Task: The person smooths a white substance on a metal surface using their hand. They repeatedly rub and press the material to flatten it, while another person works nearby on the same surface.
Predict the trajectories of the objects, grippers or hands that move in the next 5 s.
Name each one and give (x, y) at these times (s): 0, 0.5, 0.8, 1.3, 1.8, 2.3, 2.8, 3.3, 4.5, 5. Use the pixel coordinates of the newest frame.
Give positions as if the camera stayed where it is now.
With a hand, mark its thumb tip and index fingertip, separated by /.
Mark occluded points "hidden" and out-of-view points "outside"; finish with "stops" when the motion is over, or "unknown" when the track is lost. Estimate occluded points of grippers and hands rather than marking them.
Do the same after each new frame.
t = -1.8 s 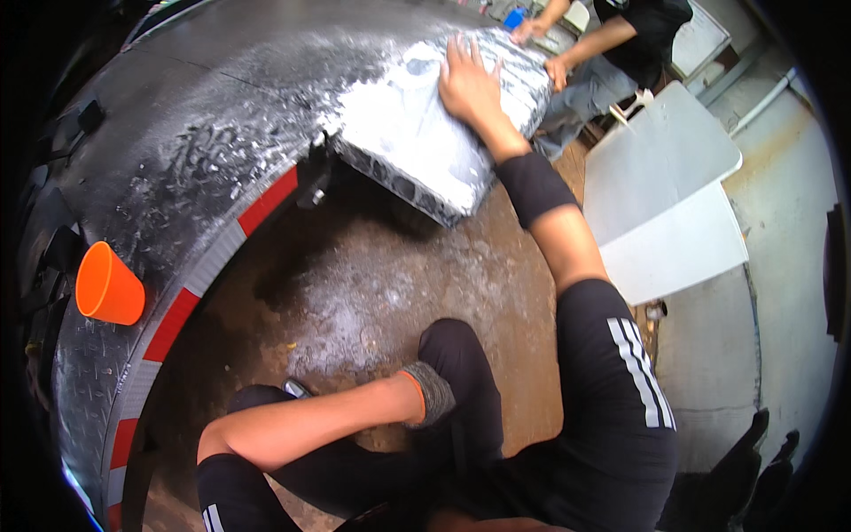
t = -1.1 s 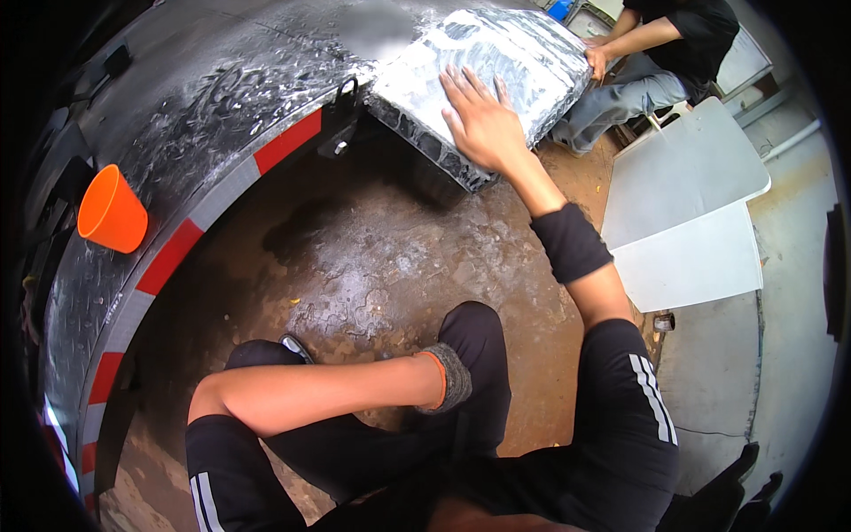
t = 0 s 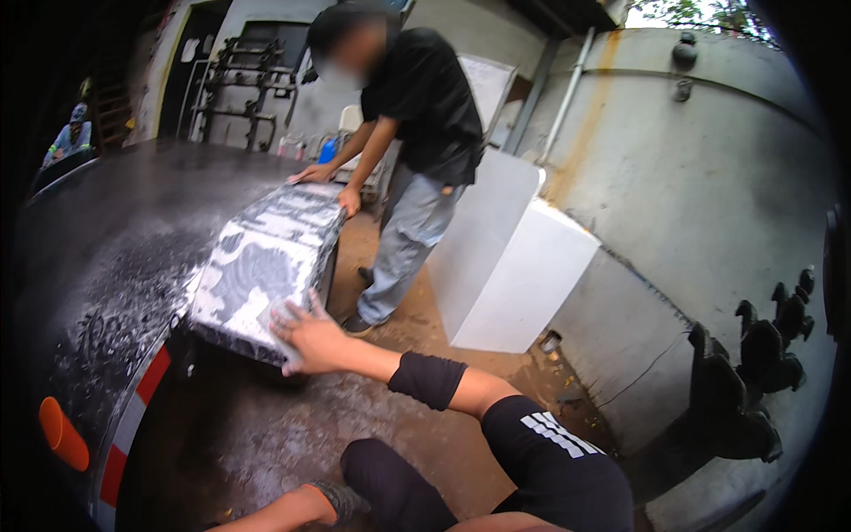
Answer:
gray sandpaper sheet: (291, 339) (288, 329) (283, 324) (267, 321) (240, 289) (252, 295) (263, 302) hidden (286, 281) (272, 274)
left hand: (349, 515)/(362, 511) (352, 502)/(365, 500) (357, 499)/(370, 498) (355, 499)/(369, 499) (348, 492)/(364, 493) (341, 502)/(357, 501) (342, 523)/(354, 517) (351, 511)/(364, 506) (339, 507)/(347, 504) (356, 504)/(371, 498)
right hand: (290, 373)/(273, 323) (312, 357)/(275, 324) (306, 355)/(276, 321) (267, 343)/(248, 304) (224, 309)/(215, 279) (218, 293)/(214, 264) (259, 320)/(242, 307) (223, 273)/(219, 245) (274, 288)/(264, 261) (259, 282)/(255, 254)

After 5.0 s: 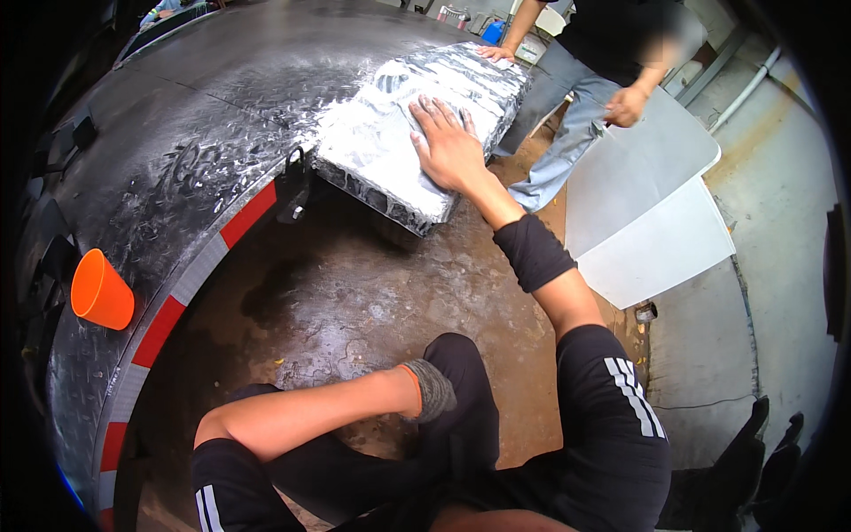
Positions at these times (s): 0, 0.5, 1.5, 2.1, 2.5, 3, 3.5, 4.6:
gray sandpaper sheet: (433, 130) (434, 104) (443, 119) (442, 125) (425, 169) (409, 164) (394, 160) (390, 166)
left hand: (424, 407)/(439, 404) (429, 397)/(441, 393) (423, 425)/(433, 424) (427, 426)/(429, 425) (424, 423)/(424, 423) (433, 425)/(435, 425) (439, 410)/(458, 409) (447, 413)/(450, 410)
right hand: (415, 135)/(418, 104) (407, 105)/(419, 74) (430, 112)/(419, 87) (433, 122)/(424, 77) (422, 166)/(399, 143) (400, 183)/(391, 142) (370, 173)/(363, 140) (369, 176)/(356, 146)

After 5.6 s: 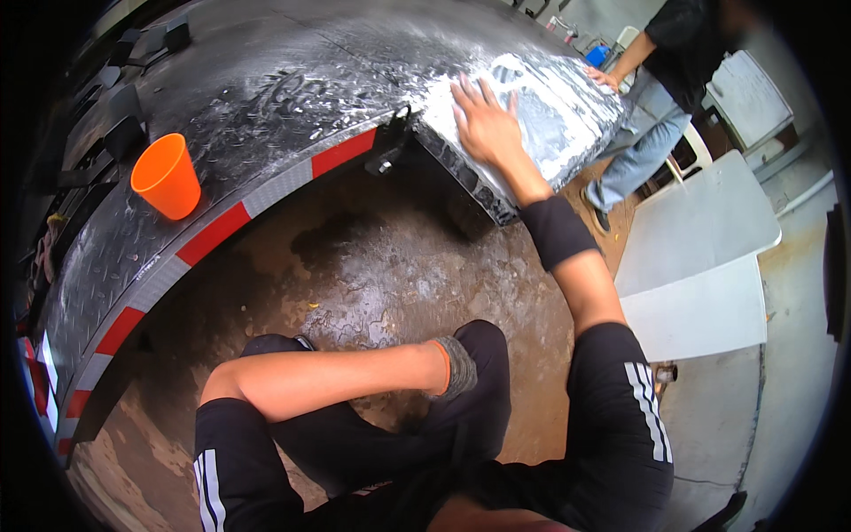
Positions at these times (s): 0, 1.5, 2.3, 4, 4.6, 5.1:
gray sandpaper sheet: (479, 113) (515, 92) hidden (546, 91) stops
left hand: (440, 381)/(444, 382) (442, 375)/(445, 374) (425, 385)/(428, 385) (427, 403)/(430, 401) (438, 408)/(440, 406) (438, 405)/(441, 403)
right hand: (458, 111)/(455, 84) (496, 85)/(501, 60) (484, 97)/(487, 72) (532, 79)/(534, 59) (471, 127)/(466, 101) (468, 123)/(465, 98)

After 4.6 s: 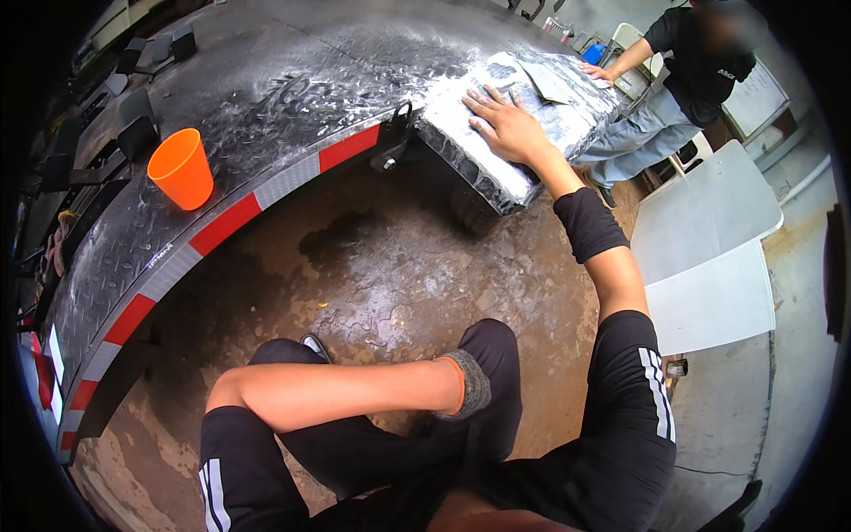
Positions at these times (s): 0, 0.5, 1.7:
gray sandpaper sheet: (547, 84) (547, 84) (521, 118)
left hand: (448, 398)/(450, 396) (448, 395)/(451, 394) (426, 391)/(438, 388)
right hand: (473, 122)/(467, 98) (470, 118)/(467, 95) (498, 116)/(498, 90)

